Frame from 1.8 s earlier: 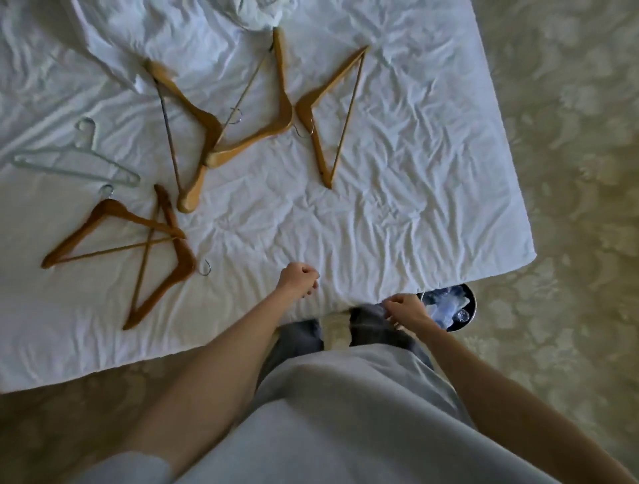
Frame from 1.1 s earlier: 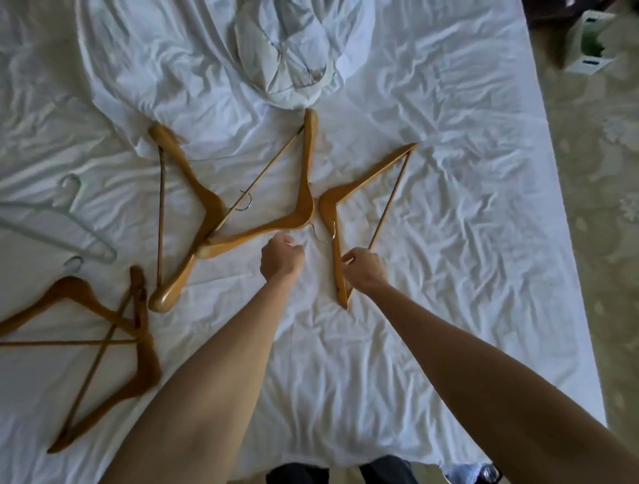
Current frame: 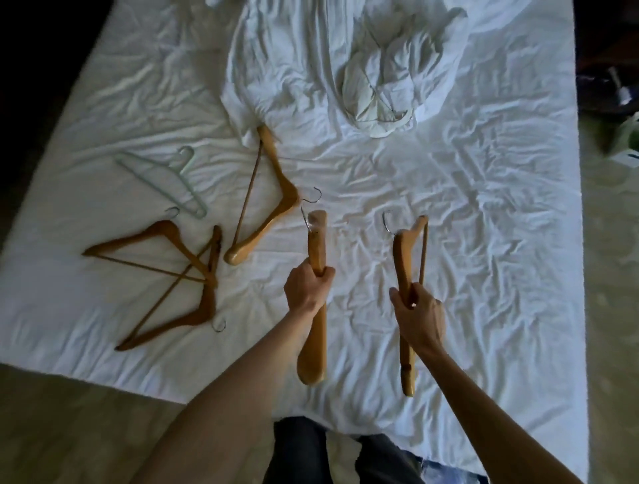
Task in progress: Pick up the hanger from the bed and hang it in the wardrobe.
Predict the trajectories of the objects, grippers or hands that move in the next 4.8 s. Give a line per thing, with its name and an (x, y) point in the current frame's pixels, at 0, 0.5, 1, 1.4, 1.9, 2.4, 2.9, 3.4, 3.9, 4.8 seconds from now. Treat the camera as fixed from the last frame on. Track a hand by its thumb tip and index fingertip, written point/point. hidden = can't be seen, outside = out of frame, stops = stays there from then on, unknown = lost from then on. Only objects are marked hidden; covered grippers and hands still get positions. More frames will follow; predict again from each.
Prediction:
wide-shouldered wooden hanger: (316, 250) outside outside outside outside outside outside hidden hidden hidden
slim wooden hanger: (402, 251) (181, 441) outside outside outside outside outside hidden hidden hidden
left hand: (333, 265)/(325, 278) (175, 471)/outside outside outside outside outside outside outside unknown
right hand: (394, 289)/(407, 306) (207, 476)/(233, 483) outside outside outside outside outside outside unknown

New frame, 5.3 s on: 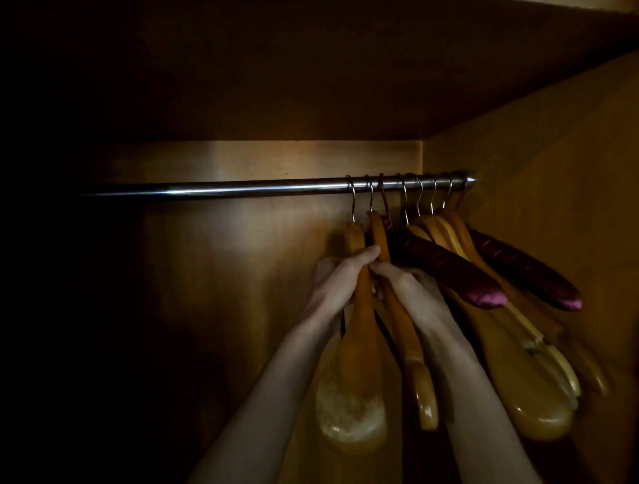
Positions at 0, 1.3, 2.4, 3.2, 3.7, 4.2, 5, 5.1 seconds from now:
left hand: (376, 250)/(376, 280) outside unknown
right hand: (371, 259)/(368, 289) outside unknown

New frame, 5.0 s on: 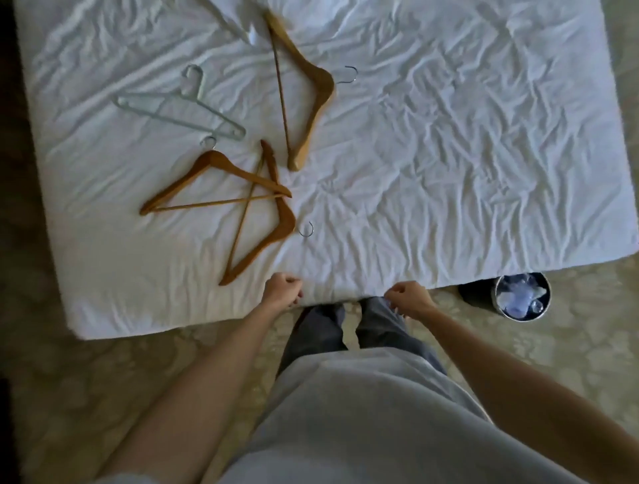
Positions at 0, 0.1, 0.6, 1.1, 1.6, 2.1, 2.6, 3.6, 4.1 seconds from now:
slim brown wooden hanger: (213, 160) (213, 160) (213, 160) (206, 163) (188, 214) (110, 422) outside outside outside
slim brown wooden hanger: (287, 225) (287, 225) (287, 225) (303, 215) (249, 186) (123, 337) outside outside outside
left hand: (297, 284)/(303, 292) (294, 275)/(301, 281) (242, 178)/(246, 186) (232, 169)/(226, 177) (210, 226)/(216, 230) (141, 420)/(166, 427) outside outside outside
right hand: (389, 297)/(389, 303) (376, 285)/(376, 289) (281, 247)/(288, 252) (286, 222)/(289, 231) (259, 210)/(259, 201) (155, 375)/(146, 364) outside outside outside

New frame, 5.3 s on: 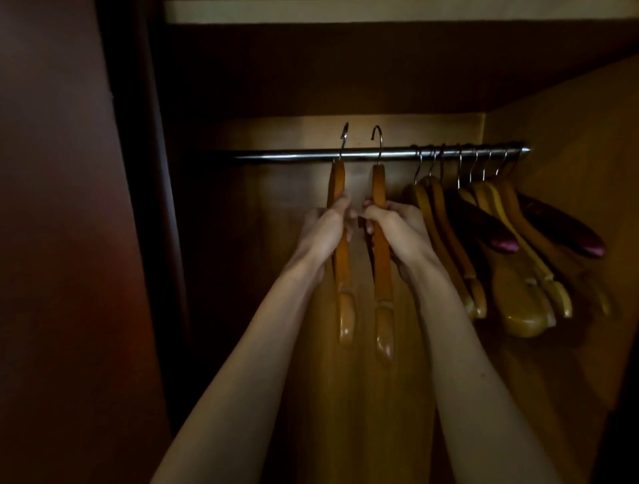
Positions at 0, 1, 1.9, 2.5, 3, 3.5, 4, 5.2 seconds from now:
slim brown wooden hanger: (337, 184) (380, 186) (380, 199) hidden hidden hidden hidden hidden
slim brown wooden hanger: (379, 186) (404, 185) (405, 201) hidden hidden hidden hidden hidden
left hand: (344, 192)/(353, 216) (388, 193)/(398, 215) (368, 266)/(374, 269) outside outside unknown
right hand: (364, 210)/(359, 215) (389, 202)/(388, 213) (421, 274)/(418, 270) outside outside unknown

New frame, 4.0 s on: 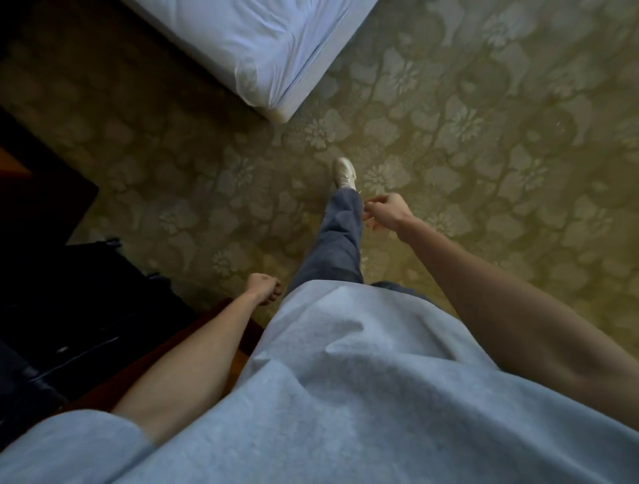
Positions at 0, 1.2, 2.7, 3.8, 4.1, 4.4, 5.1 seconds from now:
left hand: (274, 283)/(280, 288) outside outside outside outside outside outside
right hand: (371, 209)/(365, 208) outside outside outside outside outside outside

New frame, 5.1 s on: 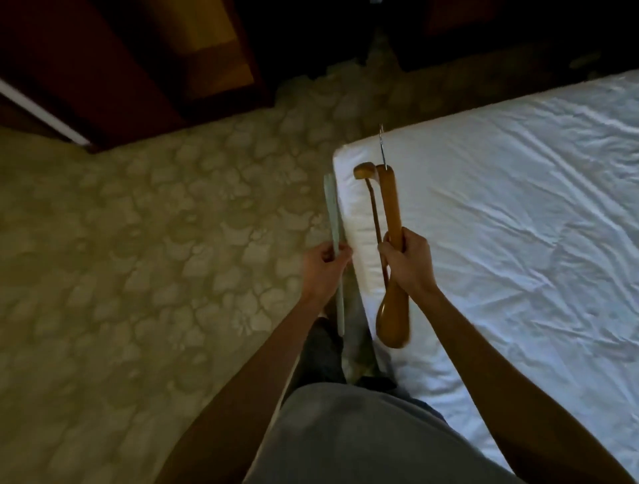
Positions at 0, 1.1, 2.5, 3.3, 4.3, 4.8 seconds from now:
pale green plastic hanger: (334, 230) (134, 63) outside outside outside outside
wide-shouldered wooden hanger: (389, 198) (197, 65) outside outside outside outside
left hand: (349, 247)/(349, 254) (150, 80)/(155, 82) outside outside outside outside
right hand: (385, 246)/(384, 248) (166, 66)/(169, 73) outside outside outside outside

